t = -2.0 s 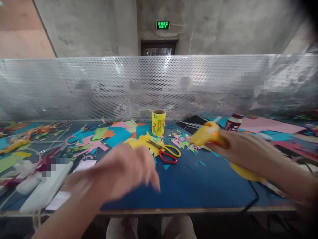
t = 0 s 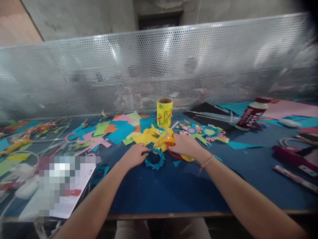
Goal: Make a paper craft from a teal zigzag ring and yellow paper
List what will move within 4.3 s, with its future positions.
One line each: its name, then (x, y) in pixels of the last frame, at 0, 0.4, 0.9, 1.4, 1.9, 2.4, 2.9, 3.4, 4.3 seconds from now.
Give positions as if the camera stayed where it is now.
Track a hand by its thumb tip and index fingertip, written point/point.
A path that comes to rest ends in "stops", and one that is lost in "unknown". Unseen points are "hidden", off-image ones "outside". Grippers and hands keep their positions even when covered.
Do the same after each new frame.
right hand: (169, 145)/(174, 141) (169, 145)/(174, 142) (170, 145)/(173, 142) (173, 145)/(173, 143) (171, 145)/(173, 142) (175, 144)/(179, 141) stops

